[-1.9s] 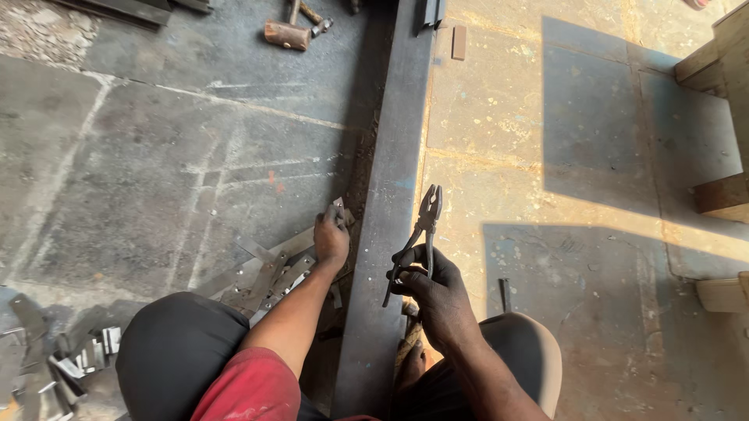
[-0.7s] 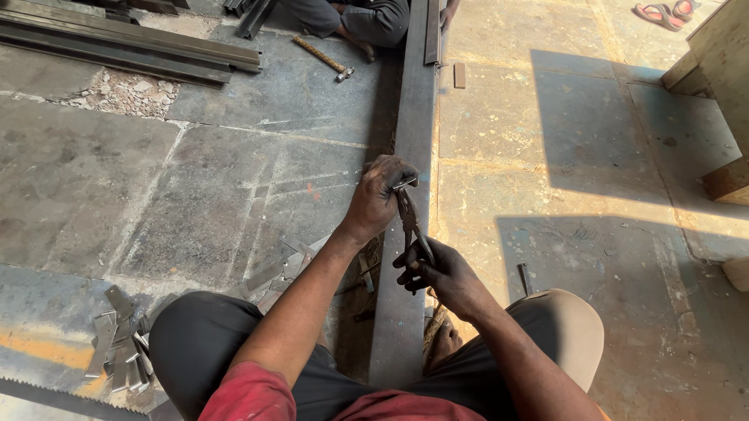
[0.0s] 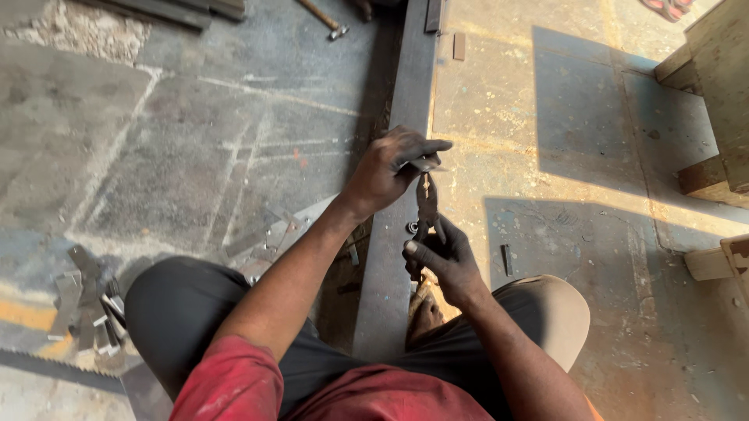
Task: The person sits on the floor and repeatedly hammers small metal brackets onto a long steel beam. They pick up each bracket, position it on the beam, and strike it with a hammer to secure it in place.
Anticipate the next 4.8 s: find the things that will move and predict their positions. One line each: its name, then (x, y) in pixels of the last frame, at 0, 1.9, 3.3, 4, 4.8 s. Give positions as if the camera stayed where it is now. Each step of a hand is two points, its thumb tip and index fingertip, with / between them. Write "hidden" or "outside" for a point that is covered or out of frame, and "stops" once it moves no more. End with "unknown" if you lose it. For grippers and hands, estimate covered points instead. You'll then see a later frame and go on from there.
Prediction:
metal pliers: (426, 210) (482, 269) stops
ball-peen hammer with wooden handle: (418, 298) (418, 298) (458, 260) (460, 262) (467, 275)
flat metal bracket with hole: (424, 165) hidden (409, 204) (407, 226) (408, 239)
left hand: (440, 164)/(454, 142) (423, 143)/(409, 128) (411, 216)/(396, 198) (390, 226)/(399, 222) (401, 245)/(399, 235)
right hand: (406, 243)/(412, 231) (421, 314)/(422, 312) (443, 282)/(442, 280) (448, 281)/(448, 276) (449, 282)/(453, 288)

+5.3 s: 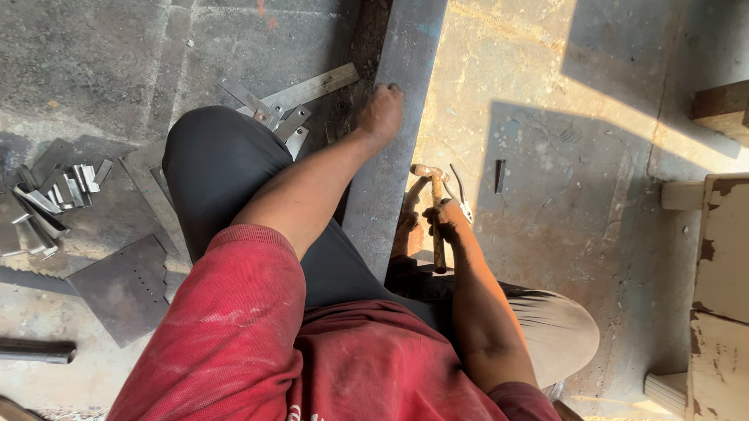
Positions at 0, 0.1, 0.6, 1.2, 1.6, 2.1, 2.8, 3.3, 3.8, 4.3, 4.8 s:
ball-peen hammer with wooden handle: (438, 201) (437, 206) (454, 176) (463, 209) (423, 146) (522, 208) (416, 149) (416, 154) (412, 141) (420, 159) (422, 158)
small metal ring: (392, 88) hidden hidden hidden (361, 101) stops
flat metal bracket with hole: (386, 133) (385, 130) (380, 115) (390, 143) (382, 146) (385, 147) (381, 151) (380, 155) (379, 155) (279, 129) (284, 108)
left hand: (397, 90)/(391, 100) (373, 72)/(370, 86) (376, 122)/(373, 117) (389, 145)/(359, 122) (386, 154)/(361, 147) (389, 154)/(366, 149) (387, 155)/(363, 149) (384, 159)/(361, 153) (383, 160)/(359, 151) (270, 147)/(271, 150) (277, 119)/(269, 119)
right hand: (425, 212)/(431, 217) (425, 213)/(431, 219) (441, 174)/(442, 185) (424, 187)/(428, 190) (419, 177)/(433, 184) (485, 185)/(472, 187) (429, 170)/(436, 193) (428, 177)/(434, 198) (420, 169)/(428, 197) (400, 171)/(402, 190) (399, 170)/(403, 188)

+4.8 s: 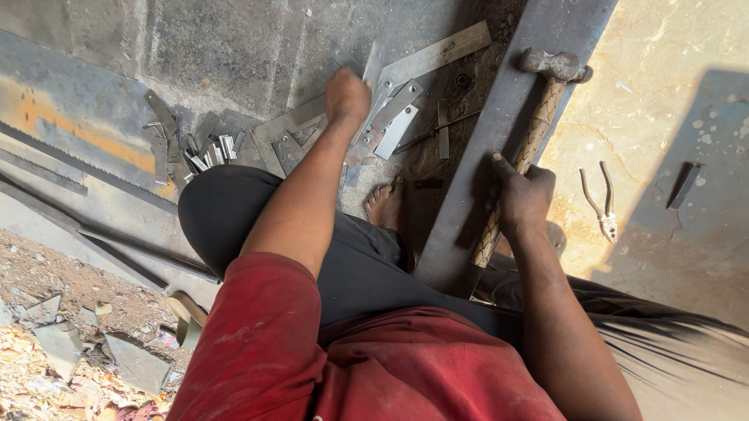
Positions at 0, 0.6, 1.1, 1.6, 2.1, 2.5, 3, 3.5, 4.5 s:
ball-peen hammer with wooden handle: (532, 140) (527, 120) (534, 120) (704, 144) (557, 105) (521, 126) (515, 123) (517, 122) (515, 143)
flat metal bracket with hole: (371, 67) (359, 3) stops
flat metal bracket with hole: (396, 106) (403, 89) (459, 79) (476, 117) (474, 114) (477, 117) (474, 119) (471, 124) hidden
left hand: (365, 79)/(357, 78) (386, 92)/(383, 85) (456, 81)/(446, 71) (480, 121)/(448, 103) (482, 111)/(461, 102) (483, 118)/(454, 105) (480, 122)/(451, 110) (480, 128)/(448, 113) (371, 80)/(372, 87)
right hand: (496, 157)/(497, 180) (491, 141)/(489, 165) (500, 144)/(500, 162) (586, 190)/(607, 189) (541, 169)/(557, 166) (536, 170)/(547, 166) (532, 169)/(541, 166) (529, 171)/(539, 170) (483, 159)/(490, 166)

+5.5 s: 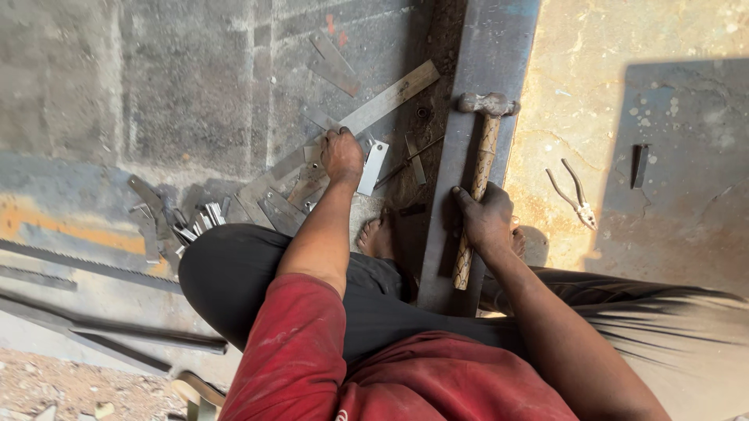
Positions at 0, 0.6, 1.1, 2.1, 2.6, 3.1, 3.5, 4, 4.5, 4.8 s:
ball-peen hammer with wooden handle: (482, 170) (485, 169) (490, 156) (468, 149) (465, 151) (467, 158) (461, 157) (450, 155) (449, 176) (449, 176)
flat metal bracket with hole: hidden (373, 159) (448, 119) (432, 153) (437, 156) (435, 159) (425, 155) (340, 115) (335, 130) (333, 136)
left hand: (349, 138)/(346, 137) (356, 156)/(353, 154) (438, 140)/(433, 122) (442, 151)/(420, 148) (445, 154)/(422, 151) (444, 157)/(422, 154) (433, 148)/(414, 139) (346, 112)/(354, 116) (336, 121)/(337, 126) (340, 120)/(336, 130)
right hand: (459, 190)/(464, 199) (458, 184)/(469, 192) (463, 173)/(471, 183) (473, 179)/(493, 151) (475, 182)/(493, 156) (474, 188)/(491, 163) (459, 174)/(466, 161) (429, 161)/(451, 172) (627, 59)/(562, 57) (625, 102)/(562, 94)

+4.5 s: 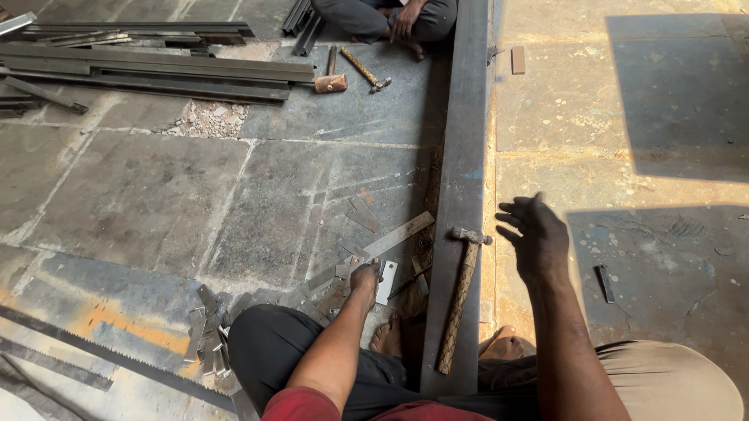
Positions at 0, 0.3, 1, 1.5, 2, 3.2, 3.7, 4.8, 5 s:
ball-peen hammer with wooden handle: (461, 292) (461, 292) (461, 292) (460, 309) (469, 311) (462, 312) (488, 306) (459, 281) (476, 271)
flat metal bracket with hole: (377, 268) (374, 272) (374, 269) (345, 280) stops
rust-spotted flat metal bracket: (358, 297) (358, 297) (358, 297) (358, 297) hidden (376, 258) (449, 295) stops
left hand: (378, 263)/(378, 268) (381, 262)/(377, 271) (385, 262)/(378, 278) (385, 286)/(384, 294) (378, 280)/(376, 282) (385, 264)/(376, 257) (448, 284)/(429, 268) (455, 299)/(429, 295) (453, 297)/(430, 294)
right hand: (540, 205)/(514, 210) (566, 240)/(530, 240) (432, 287)/(414, 306) (449, 294)/(489, 292) (445, 305)/(482, 308) (447, 303)/(475, 308) (478, 316)/(487, 327) (470, 305)/(481, 286) (480, 303)/(493, 286)

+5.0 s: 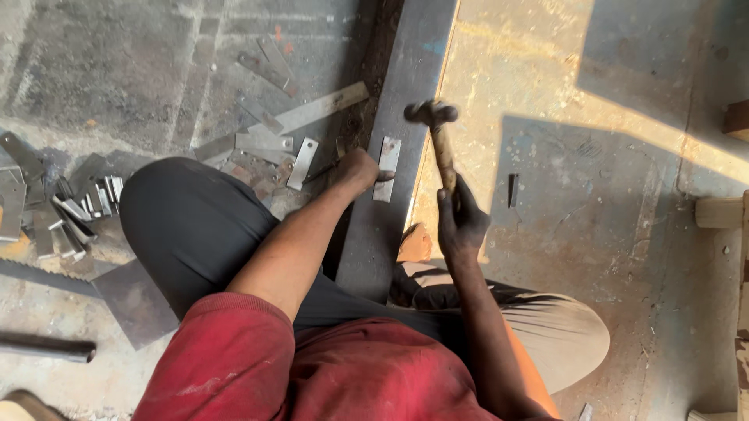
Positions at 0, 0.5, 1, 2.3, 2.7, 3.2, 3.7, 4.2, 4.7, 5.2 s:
ball-peen hammer with wooden handle: (442, 154) (435, 158) (439, 166) (394, 193) (394, 179) (395, 179) (393, 175) (412, 195) (453, 184) (415, 177)
rust-spotted flat metal bracket: (386, 170) (387, 170) (384, 177) (276, 159) (269, 150) (263, 87) stops
shiny flat metal bracket: (302, 164) (302, 164) (302, 164) (302, 164) (302, 164) (303, 156) (304, 149) (362, 157) (399, 194) (386, 185)
left hand: (393, 176)/(364, 170) (393, 180)/(365, 175) (389, 184)/(360, 176) (285, 153)/(284, 164) (263, 119)/(260, 133) (304, 143)/(301, 147) (303, 161)/(299, 161) (361, 145)/(350, 135) (392, 184)/(365, 171) (387, 186)/(362, 182)
right hand: (443, 191)/(458, 173) (437, 200)/(451, 182) (437, 199)/(450, 181) (377, 196)/(381, 208) (376, 187)/(378, 202) (374, 189)/(377, 201) (376, 181)/(380, 196) (400, 198)/(398, 207) (443, 205)/(451, 215) (423, 205)/(436, 183)

